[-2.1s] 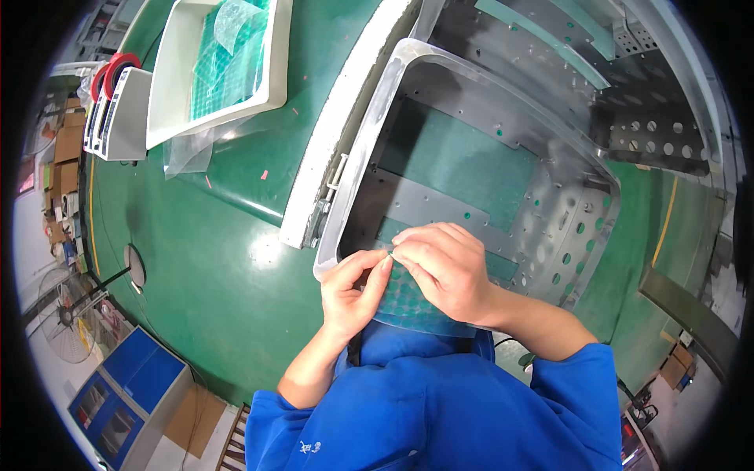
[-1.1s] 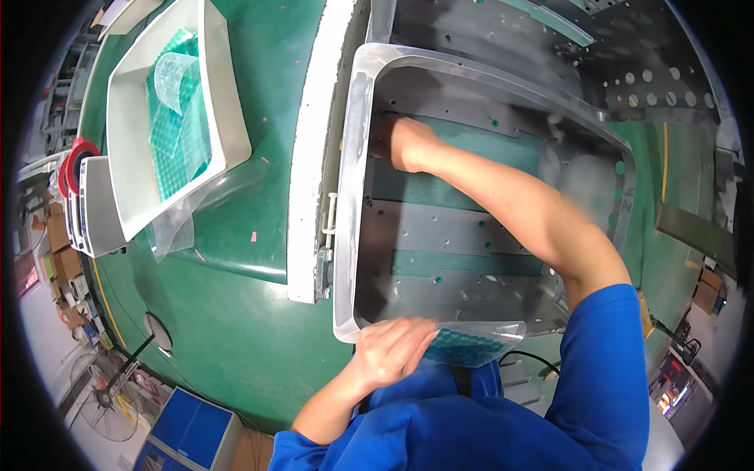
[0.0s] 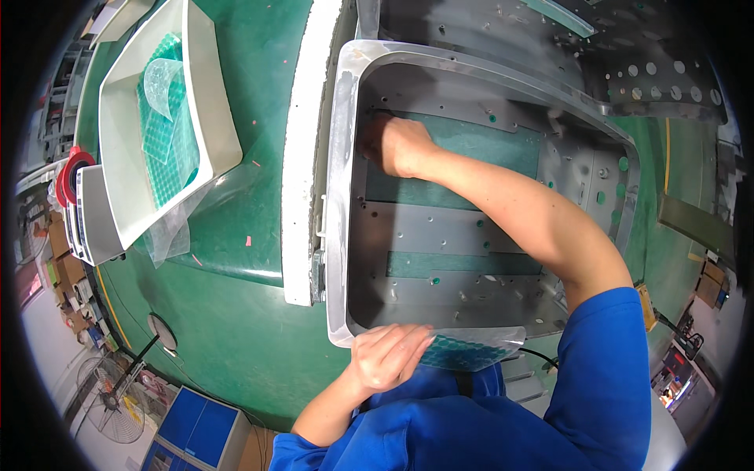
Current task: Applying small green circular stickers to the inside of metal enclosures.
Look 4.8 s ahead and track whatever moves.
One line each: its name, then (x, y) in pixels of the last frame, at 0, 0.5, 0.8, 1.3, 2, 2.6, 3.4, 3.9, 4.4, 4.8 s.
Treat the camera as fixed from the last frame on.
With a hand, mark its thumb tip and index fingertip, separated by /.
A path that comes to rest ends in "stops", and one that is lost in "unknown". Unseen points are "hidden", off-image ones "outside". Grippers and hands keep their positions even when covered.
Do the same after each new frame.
clear sheet of green dot stickers: (467, 349) (468, 349) (467, 349) (463, 354) (427, 392) (332, 427) (303, 64) (577, 236) (508, 249) (499, 230)
grey metal enclosure: (477, 206) (477, 206) (477, 206) (477, 206) (477, 206) (518, 312) (502, 197) (492, 187) stops
left hand: (426, 335)/(424, 331) (426, 334)/(425, 327) (427, 334)/(425, 327) (424, 333)/(422, 331) (393, 375)/(390, 371) (238, 424)/(239, 404) (217, 85)/(241, 62) (529, 205)/(518, 201) (470, 215)/(457, 227) (467, 212)/(455, 198)
right hand: (370, 150)/(372, 148) (368, 150)/(370, 146) (377, 148)/(378, 144) (391, 188)/(375, 168) (452, 390)/(454, 372) (566, 401)/(580, 378) (633, 189)/(607, 184) (628, 264)/(666, 153) (539, 246)/(537, 225) (530, 214)/(519, 212)

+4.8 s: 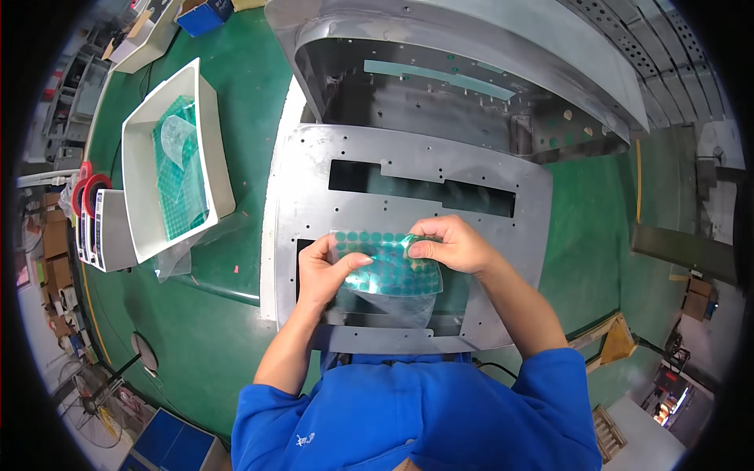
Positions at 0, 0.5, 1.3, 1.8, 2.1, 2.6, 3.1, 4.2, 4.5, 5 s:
clear sheet of green dot stickers: (389, 264) (376, 260) (368, 244) (369, 244) (366, 249) (385, 286) (394, 276) (391, 277) (388, 281) (378, 306)
small green round sticker: hidden (397, 234) (395, 164) stops
small green round sticker: hidden hidden hidden hidden hidden (414, 260) (440, 215) stops
left hand: (366, 252)/(361, 244) (358, 253)/(350, 250) (347, 239)/(339, 242) (347, 239)/(341, 239) (342, 242)/(336, 242) (358, 276)/(349, 276) (373, 264)/(365, 267) (369, 267)/(362, 270) (364, 271)/(358, 273) (351, 293)/(347, 290)
right hand: (409, 253)/(406, 252) (404, 240)/(402, 232) (405, 163)/(405, 160) (403, 162)/(404, 157) (400, 160)/(405, 151) (422, 269)/(419, 257) (447, 217)/(447, 214) (441, 213)/(443, 211) (438, 212)/(445, 203) (419, 285)/(416, 274)

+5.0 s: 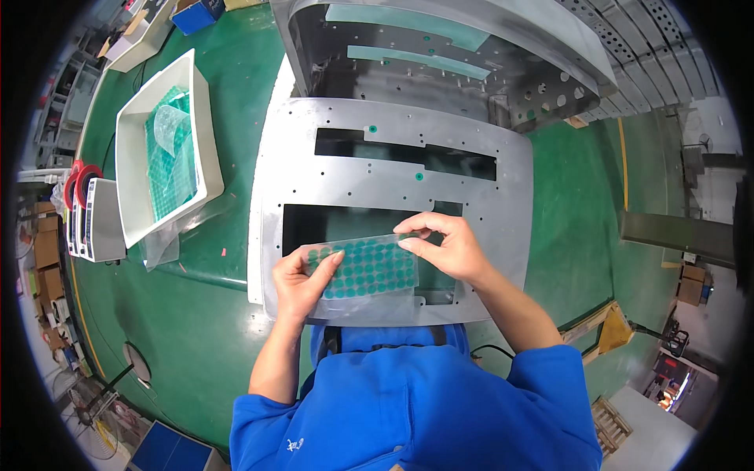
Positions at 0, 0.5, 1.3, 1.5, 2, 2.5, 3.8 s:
clear sheet of green dot stickers: (365, 268) (366, 262) (368, 262) (368, 263) (370, 280) (402, 288) (391, 283)
small green round sticker: (397, 237) (411, 208) (404, 198) stops
small green round sticker: hidden hidden hidden hidden (419, 250) (489, 261) (481, 256)
right hand: (406, 244)/(402, 233) (418, 209)/(417, 208) (413, 196)/(413, 196) (411, 197)/(413, 194) (421, 252)/(419, 244) (480, 265)/(483, 262) (476, 260)/(483, 251)

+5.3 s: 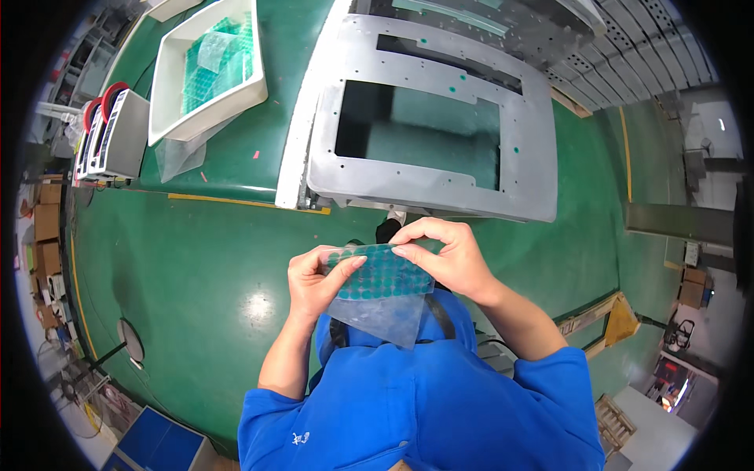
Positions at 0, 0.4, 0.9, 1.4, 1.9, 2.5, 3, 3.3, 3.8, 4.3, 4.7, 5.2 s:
clear sheet of green dot stickers: (379, 273) (399, 261) (396, 260) (400, 259) (397, 257) (362, 227) (355, 196) (358, 198) (358, 198) (356, 196) (356, 221) (360, 247)
small green round sticker: (391, 246) (456, 187) (447, 181) (446, 181) (442, 183) (441, 175) hidden hidden hidden hidden hidden hidden
small green round sticker: hidden hidden hidden hidden hidden (354, 192) (341, 118) (335, 117) stops
left hand: (359, 260)/(351, 255) (371, 248)/(366, 245) (368, 247)/(363, 245) (373, 246)/(368, 243) (368, 243)/(363, 242) (340, 213)/(337, 211) (327, 187)/(326, 186) (332, 189)/(332, 188) (333, 189)/(332, 188) (333, 186)/(332, 185) (328, 213)/(328, 214) (332, 240)/(330, 245)
right hand: (402, 250)/(398, 242) (455, 193)/(455, 189) (451, 183)/(452, 181) (450, 183)/(451, 183) (445, 183)/(450, 175) (370, 200)/(366, 191) (351, 124)/(353, 122) (346, 122)/(348, 120) (345, 120)/(347, 120) (343, 118)/(346, 106) (341, 111)/(350, 106) (356, 108)/(356, 106)

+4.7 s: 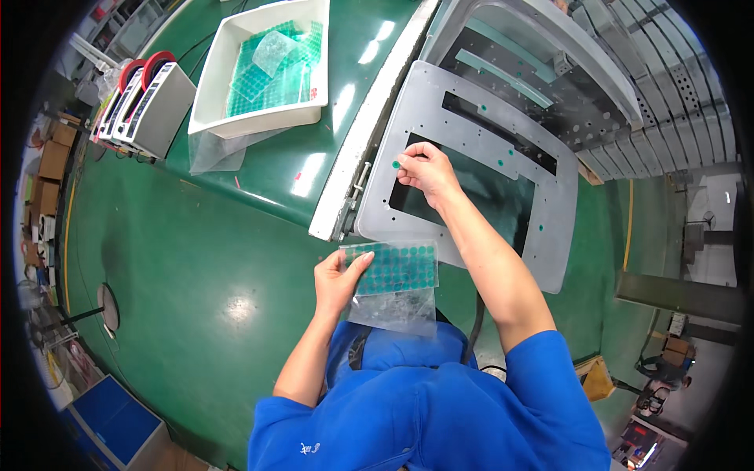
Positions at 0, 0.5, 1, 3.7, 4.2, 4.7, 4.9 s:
clear sheet of green dot stickers: (392, 268) (389, 291) (375, 291) hidden outside hidden hidden
left hand: (369, 256)/(366, 255) (364, 280)/(360, 284) (347, 282)/(339, 293) unknown
right hand: (397, 158)/(405, 155) (411, 159)/(411, 156) (423, 188)/(430, 188) outside outside unknown

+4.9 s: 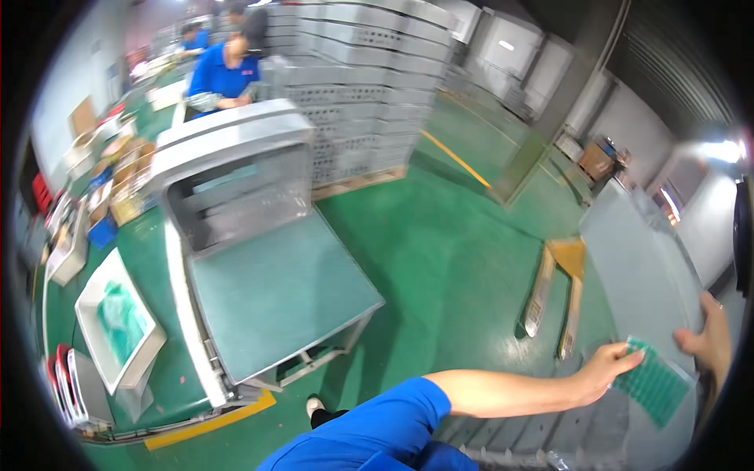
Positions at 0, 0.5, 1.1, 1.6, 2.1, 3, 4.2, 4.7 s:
clear sheet of green dot stickers: (652, 382) (388, 332) (292, 342) (233, 275) (241, 296) (274, 314) hidden (284, 316)
grey metal enclosure: (648, 306) (277, 272) (261, 289) stops
small green round sticker: hidden hidden hidden hidden (234, 280) (258, 268) stops
left hand: (636, 352)/(642, 356) (359, 336)/(366, 332) (252, 341)/(258, 347) (213, 284)/(212, 282) (227, 291)/(227, 290) (256, 312)/(257, 319) unknown
right hand: (675, 337)/(692, 301) (342, 313)/(338, 276) (323, 335)/(311, 315) (257, 259)/(257, 238) (239, 280)/(236, 278) (260, 266)/(261, 266) stops

